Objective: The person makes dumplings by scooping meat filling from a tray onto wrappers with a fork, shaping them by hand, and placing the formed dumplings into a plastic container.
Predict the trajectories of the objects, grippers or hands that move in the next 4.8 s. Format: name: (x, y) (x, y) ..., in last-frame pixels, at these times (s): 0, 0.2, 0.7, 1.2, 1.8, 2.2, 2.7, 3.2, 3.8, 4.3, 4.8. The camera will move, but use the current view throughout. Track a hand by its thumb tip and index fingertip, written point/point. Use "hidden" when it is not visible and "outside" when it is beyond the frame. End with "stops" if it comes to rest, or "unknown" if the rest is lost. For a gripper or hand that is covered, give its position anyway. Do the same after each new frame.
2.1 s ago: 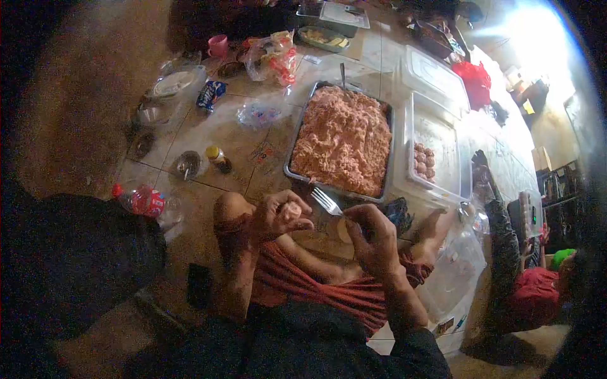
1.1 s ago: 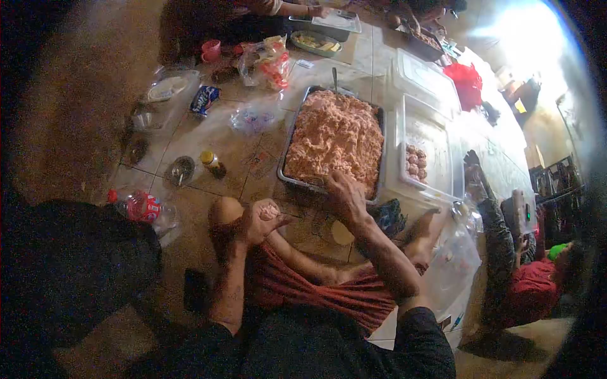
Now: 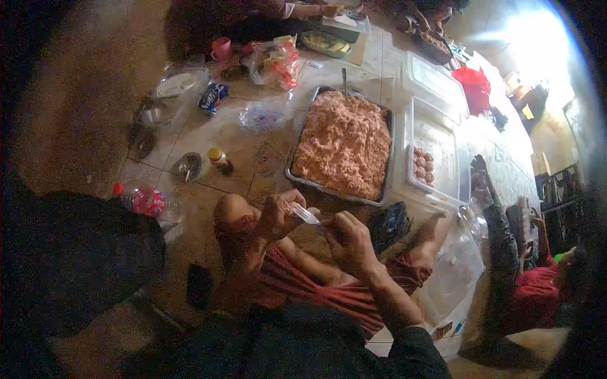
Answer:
metal fork: (314, 221) (313, 219) (318, 220) (366, 201) (384, 203) (384, 203) (384, 203) (364, 190) (370, 202) (341, 198) (389, 202)
meat dumpling: (291, 208) (295, 205) (300, 208) (294, 197) (350, 197) (453, 177) (437, 187) stops
left hand: (314, 215)/(301, 210) (309, 209)/(301, 207) (317, 224)/(310, 209) (299, 208)/(303, 191) (317, 197)/(346, 189) (315, 212)/(313, 208) (322, 212)/(320, 209) (319, 227)/(335, 198) (316, 240)/(325, 167) (303, 220)/(335, 174) (319, 214)/(327, 176)
right hand: (331, 228)/(331, 222) (329, 227)/(330, 221) (335, 227)/(338, 222) (367, 209)/(370, 203) (350, 201)/(357, 188) (454, 173)/(453, 167) (442, 176)/(441, 180) (364, 192)/(373, 187) (372, 213)/(375, 208) (349, 214)/(350, 206) (392, 208)/(395, 210)

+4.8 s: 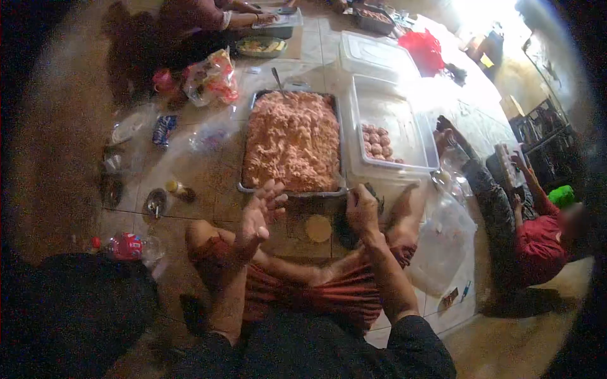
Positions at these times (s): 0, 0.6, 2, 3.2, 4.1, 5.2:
metal fork: (345, 189) (318, 232) (305, 233) (312, 207) (347, 186) (311, 172)
left hand: (261, 224)/(270, 181) (299, 263)/(294, 175) (291, 263)/(290, 190) (293, 250)/(285, 193) (317, 237)/(323, 228) (323, 229)/(321, 225)
right hand: (351, 194)/(355, 195) (328, 239)/(327, 234) (316, 236)/(315, 232) (318, 215)/(319, 216) (352, 184)/(355, 183) (322, 173)/(326, 172)

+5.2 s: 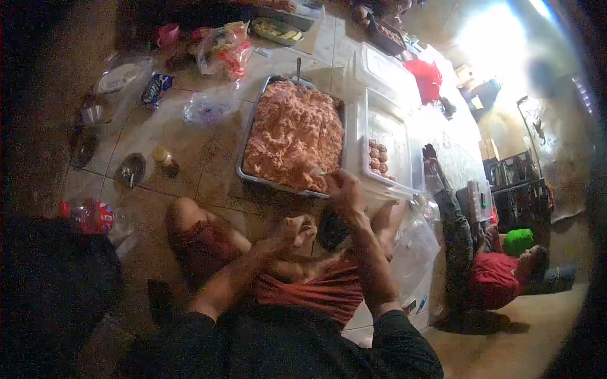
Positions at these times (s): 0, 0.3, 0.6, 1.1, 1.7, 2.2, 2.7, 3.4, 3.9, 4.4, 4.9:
metal fork: (322, 173) (351, 160) (346, 182) (296, 221) (299, 226) (333, 185) (333, 186) (298, 218) (294, 218) (301, 213) (291, 224)
round dumpling wrapper: (304, 230) (302, 229) (301, 206) (285, 208) (283, 224) (274, 231) (272, 227) (276, 224) (269, 213) (265, 204) (271, 215)
left hand: (313, 229)/(309, 224) (310, 226)/(306, 224) (294, 195)/(304, 201) (248, 177)/(295, 176) (251, 187)/(298, 201) (259, 202)/(285, 216) (259, 199)/(283, 216) (253, 187)/(297, 212) (240, 186)/(282, 190) (228, 179)/(271, 175) (241, 186)/(280, 191)
right hand: (329, 176)/(332, 176) (354, 168)/(354, 167) (352, 192)/(352, 184) (310, 229)/(308, 222) (315, 239)/(308, 226) (339, 199)/(342, 189) (341, 196)/(341, 189) (315, 223)/(308, 210) (307, 234)/(308, 226) (313, 229)/(314, 215) (306, 235)/(302, 228)

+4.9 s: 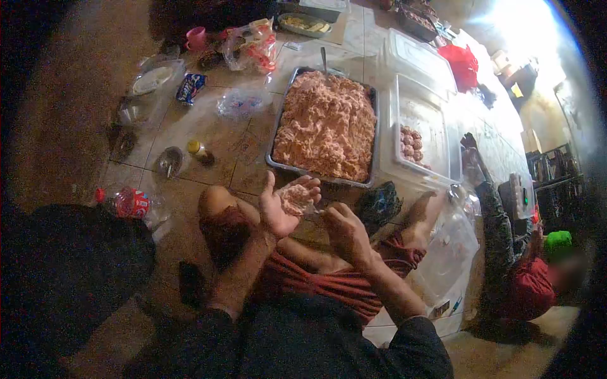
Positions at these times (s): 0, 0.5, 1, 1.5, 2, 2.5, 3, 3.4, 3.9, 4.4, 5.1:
metal fork: (316, 210) (318, 211) (326, 203) (351, 186) (332, 206) (324, 219) (321, 224) (333, 216) (328, 209) (336, 209) (349, 207)
round dumpling wrapper: (294, 200) (290, 202) (308, 206) (311, 203) (313, 200) (311, 209) (308, 201) (303, 195) (301, 194) (308, 207) (304, 203)
left hand: (268, 173)/(306, 177) (271, 178)/(306, 183) (289, 178)/(305, 178) (327, 214)/(326, 207) (341, 209)/(325, 201) (326, 212)/(319, 198) (331, 211)/(319, 191) (312, 188)/(304, 175) (313, 206)/(309, 193) (328, 219)/(314, 202) (321, 217)/(312, 206)
right hand: (331, 222)/(327, 214) (333, 225)/(331, 214) (327, 209)/(326, 206) (347, 201)/(344, 197) (342, 219)/(341, 209) (328, 232)/(324, 222) (323, 235)/(319, 226) (334, 229)/(326, 225) (330, 226)/(324, 217) (309, 238)/(307, 224) (358, 219)/(358, 215)

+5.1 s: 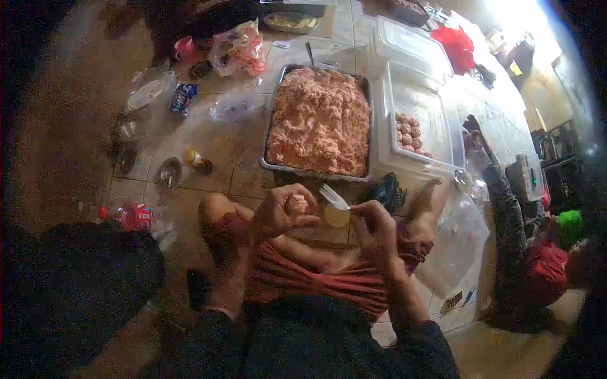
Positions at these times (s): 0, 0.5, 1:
metal fork: (343, 205) (343, 205) (332, 209)
right hand: (354, 216)/(354, 212) (353, 219)/(355, 214) (339, 219)/(343, 217)

